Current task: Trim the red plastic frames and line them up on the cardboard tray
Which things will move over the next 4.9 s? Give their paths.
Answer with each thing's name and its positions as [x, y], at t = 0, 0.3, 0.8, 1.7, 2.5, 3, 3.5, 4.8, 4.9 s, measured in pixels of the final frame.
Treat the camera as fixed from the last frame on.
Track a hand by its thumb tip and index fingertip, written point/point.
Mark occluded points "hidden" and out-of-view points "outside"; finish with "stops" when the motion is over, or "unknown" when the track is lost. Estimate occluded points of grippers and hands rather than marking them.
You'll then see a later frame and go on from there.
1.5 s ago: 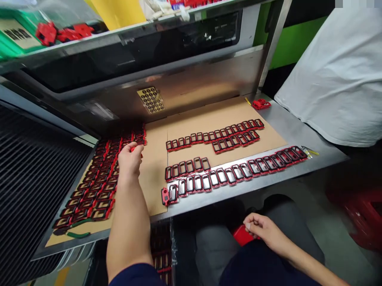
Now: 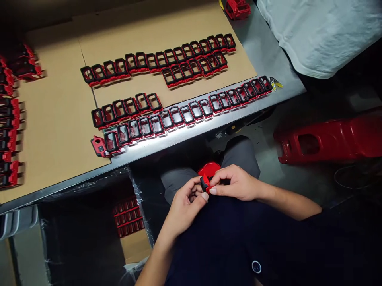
red and black plastic frame: [205, 185] [204, 189] [203, 188] [205, 194] [206, 198] [205, 195] [204, 197] [191, 195] [186, 199]
left hand: [210, 192]/[209, 181] [210, 194]/[205, 178] [209, 199]/[199, 174] [204, 201]/[186, 177] [207, 208]/[185, 183] [212, 206]/[201, 176] [209, 205]/[203, 177] [199, 207]/[185, 181] [194, 211]/[181, 184]
right hand: [210, 192]/[210, 192] [211, 195]/[207, 194] [213, 191]/[205, 188] [209, 195]/[206, 188] [210, 202]/[208, 193] [205, 185]/[206, 194] [207, 189]/[206, 190] [206, 182]/[199, 183] [224, 138]/[218, 134]

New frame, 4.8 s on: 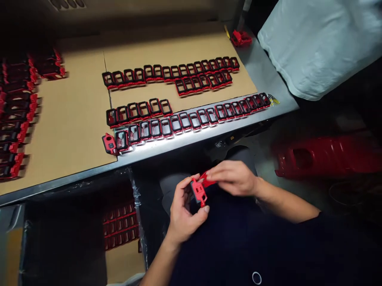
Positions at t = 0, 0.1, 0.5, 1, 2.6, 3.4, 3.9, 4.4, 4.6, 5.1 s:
red and black plastic frame: [199, 192] [194, 195] [198, 189] [202, 196] [57, 274] hidden hidden hidden hidden [141, 246]
red and black plastic frame: [165, 106] [165, 106] [165, 106] [165, 106] [165, 106] [165, 106] [165, 106] [169, 98] [170, 94] [219, 184]
red and black plastic frame: [155, 107] [155, 107] [155, 107] [155, 107] [155, 107] [155, 107] [155, 107] [157, 95] [158, 89] [196, 188]
left hand: [207, 203]/[194, 179] [203, 207]/[190, 181] [206, 198]/[197, 174] [209, 212]/[199, 180] [73, 252]/[61, 259] unknown
right hand: [214, 180]/[207, 181] [232, 140]/[226, 136] [271, 117]/[267, 117] [212, 190]/[211, 193] [192, 196]/[201, 198] [175, 201]/[184, 202] [167, 108]/[167, 109] [145, 102]/[154, 99] [147, 106]/[162, 103] [217, 190]/[208, 179]

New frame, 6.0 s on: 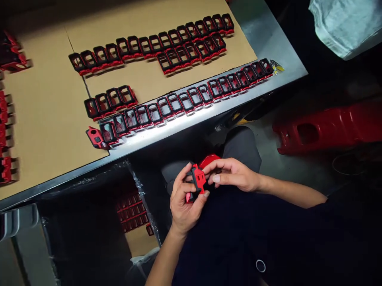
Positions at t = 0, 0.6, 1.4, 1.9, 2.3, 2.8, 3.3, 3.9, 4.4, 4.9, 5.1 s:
red and black plastic frame: [199, 179] [204, 181] [208, 171] [206, 180] [206, 180] [207, 180] [210, 183] [212, 184] [209, 183] stops
red and black plastic frame: [189, 197] [194, 197] [196, 193] [197, 191] [198, 192] [198, 191] [199, 196] [201, 194] [196, 191] stops
left hand: [205, 189]/[198, 191] [208, 189]/[201, 193] [202, 182]/[202, 171] [219, 192]/[200, 169] [213, 190]/[198, 167] [209, 187]/[198, 165] [215, 193]/[187, 171] [221, 197]/[186, 168] [219, 196]/[184, 162] [213, 192]/[198, 164] [213, 190]/[203, 166]
right hand: [211, 180]/[202, 175] [209, 177]/[202, 177] [214, 180]/[208, 181] [214, 184]/[205, 186] [219, 171]/[209, 171] [212, 186]/[205, 177] [217, 181]/[207, 177] [218, 178]/[207, 179] [214, 171]/[214, 179] [213, 175]/[210, 178] [211, 175]/[208, 177]

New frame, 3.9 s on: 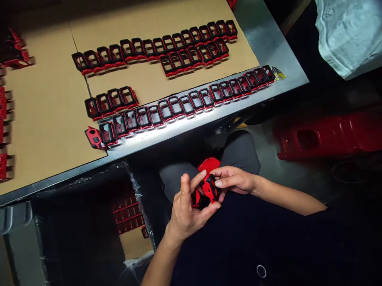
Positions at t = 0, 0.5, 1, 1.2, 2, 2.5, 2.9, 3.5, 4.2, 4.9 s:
red and black plastic frame: [210, 189] [208, 187] [207, 187] [207, 187] [200, 189] [201, 192] [206, 196] [207, 200] [210, 202] [211, 204]
red and black plastic frame: [199, 199] [195, 195] [196, 195] [196, 195] [191, 198] [193, 201] [196, 208] hidden hidden hidden
left hand: [219, 204]/[184, 174] [217, 204]/[183, 167] [211, 198]/[197, 170] [211, 196]/[201, 171] [202, 205]/[201, 174] [210, 203]/[192, 180] [211, 202]/[199, 193] [212, 206]/[201, 194] [215, 210]/[205, 196] [214, 209]/[204, 197]
right hand: [216, 185]/[206, 184] [213, 177]/[212, 184] [212, 181]/[208, 183] [210, 181]/[206, 182] [211, 196]/[202, 196] [209, 189]/[203, 186] [207, 192]/[205, 192] [211, 196]/[207, 197] [212, 197]/[210, 199] [214, 199]/[212, 200]

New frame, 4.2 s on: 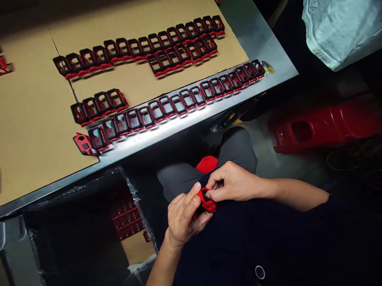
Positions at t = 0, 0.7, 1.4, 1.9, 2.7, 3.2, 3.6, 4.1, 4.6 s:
red and black plastic frame: [207, 200] [206, 202] [204, 203] [206, 204] [207, 204] [197, 204] [199, 200] [201, 196] [201, 193]
left hand: [212, 208]/[200, 195] [211, 208]/[198, 196] [212, 206]/[199, 193] [214, 207]/[200, 193] [215, 211]/[202, 195] [212, 214]/[187, 191] [209, 214]/[182, 186] [208, 211]/[185, 187] [208, 207]/[186, 185]
right hand: [209, 196]/[207, 197] [210, 197]/[208, 199] [210, 196]/[209, 199] [215, 198]/[209, 199] [217, 200]/[211, 200] [216, 182]/[206, 178] [205, 199]/[200, 201] [201, 199]/[201, 198] [200, 200]/[197, 196]

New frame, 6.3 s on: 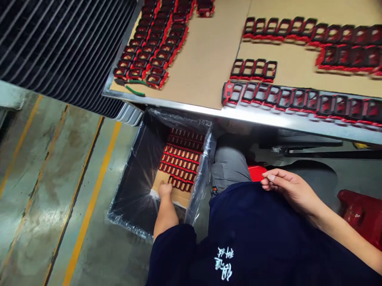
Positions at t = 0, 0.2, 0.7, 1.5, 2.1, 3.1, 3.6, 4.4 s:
red and black plastic frame: hidden [173, 176] [357, 160] [333, 179] [325, 184] [332, 187] [340, 194] [342, 193]
right hand: [266, 176]/[262, 177] [271, 181]/[262, 179] [365, 178]/[342, 175] [347, 197]/[333, 187] [350, 191]/[331, 187] [340, 195]/[335, 189] [363, 192]/[324, 185] [358, 201]/[335, 194]

